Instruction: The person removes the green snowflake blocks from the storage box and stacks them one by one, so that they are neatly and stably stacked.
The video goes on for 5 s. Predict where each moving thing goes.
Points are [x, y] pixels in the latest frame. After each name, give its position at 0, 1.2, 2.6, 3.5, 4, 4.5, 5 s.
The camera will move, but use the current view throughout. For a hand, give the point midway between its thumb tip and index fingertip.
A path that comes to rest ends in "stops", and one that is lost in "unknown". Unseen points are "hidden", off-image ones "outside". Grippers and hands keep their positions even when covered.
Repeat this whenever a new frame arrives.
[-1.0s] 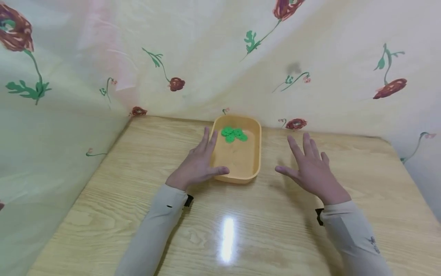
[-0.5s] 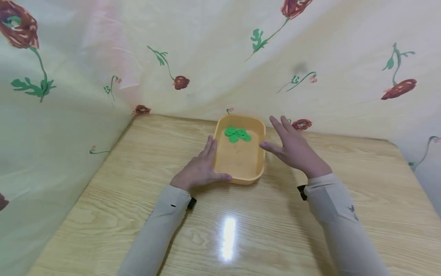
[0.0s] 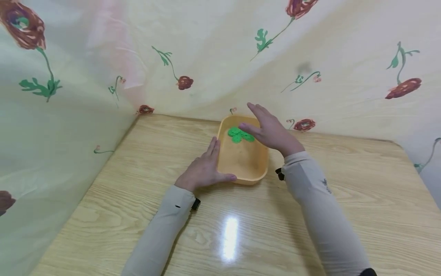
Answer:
green snowflake block: hidden hidden [232, 122] [236, 106] [251, 105] [262, 120] [269, 127]
right hand: [251, 114] [245, 127] [241, 122] [245, 105] [259, 105] [272, 120] [279, 128]

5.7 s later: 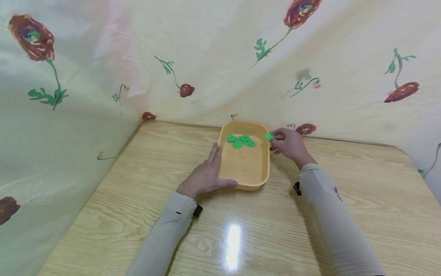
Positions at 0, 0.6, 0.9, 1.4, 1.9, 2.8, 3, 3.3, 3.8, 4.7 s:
green snowflake block: [269, 136] [273, 136] [285, 138] [295, 146] [291, 149] stops
right hand: [277, 138] [281, 138] [293, 140] [304, 149] [301, 151] [298, 144] [295, 139] [286, 129] [261, 116] [237, 128]

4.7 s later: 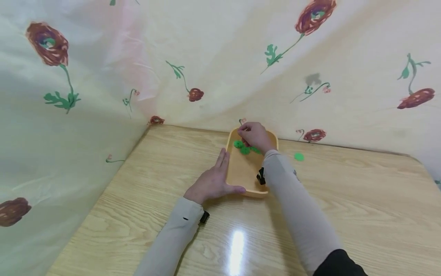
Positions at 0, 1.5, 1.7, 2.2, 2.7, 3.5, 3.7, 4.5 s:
green snowflake block: hidden [238, 140] [238, 138] [239, 136] [236, 135] [249, 118] [258, 116] [299, 138]
right hand: [245, 133] [246, 143] [246, 141] [247, 141] [244, 138] [257, 119] [266, 118] [308, 141]

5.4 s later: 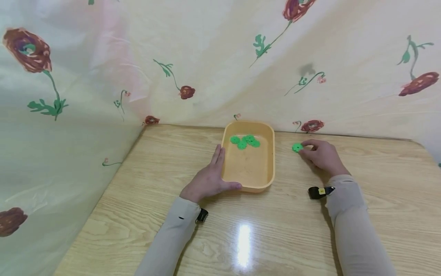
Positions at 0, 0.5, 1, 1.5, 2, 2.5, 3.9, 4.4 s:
right hand: [307, 148] [307, 147] [307, 147] [307, 147] [307, 149] [307, 150] [251, 118] [241, 128]

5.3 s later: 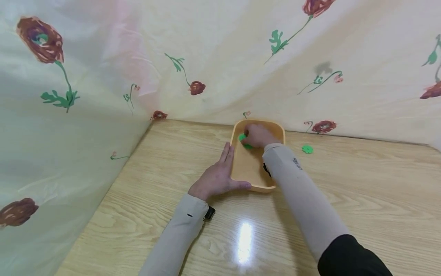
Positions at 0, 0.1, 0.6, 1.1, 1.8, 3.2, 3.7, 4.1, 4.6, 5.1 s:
green snowflake block: hidden hidden [242, 133] [240, 130] [237, 126] [280, 119] [306, 133] [314, 141] [311, 146] [308, 148]
right hand: [250, 140] [250, 140] [248, 137] [247, 129] [244, 129] [289, 123] [314, 139] [322, 146] [321, 151] [319, 151]

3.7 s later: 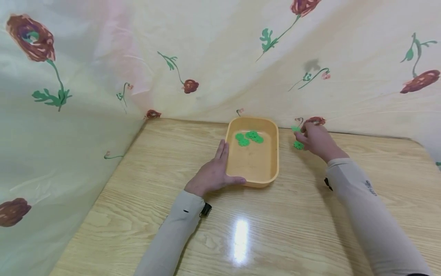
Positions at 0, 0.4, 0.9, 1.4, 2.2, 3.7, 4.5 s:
green snowflake block: [296, 129] [304, 136] [302, 141] [299, 143] stops
right hand: [304, 134] [312, 141] [311, 146] [309, 146] [309, 147] [281, 116] [246, 111]

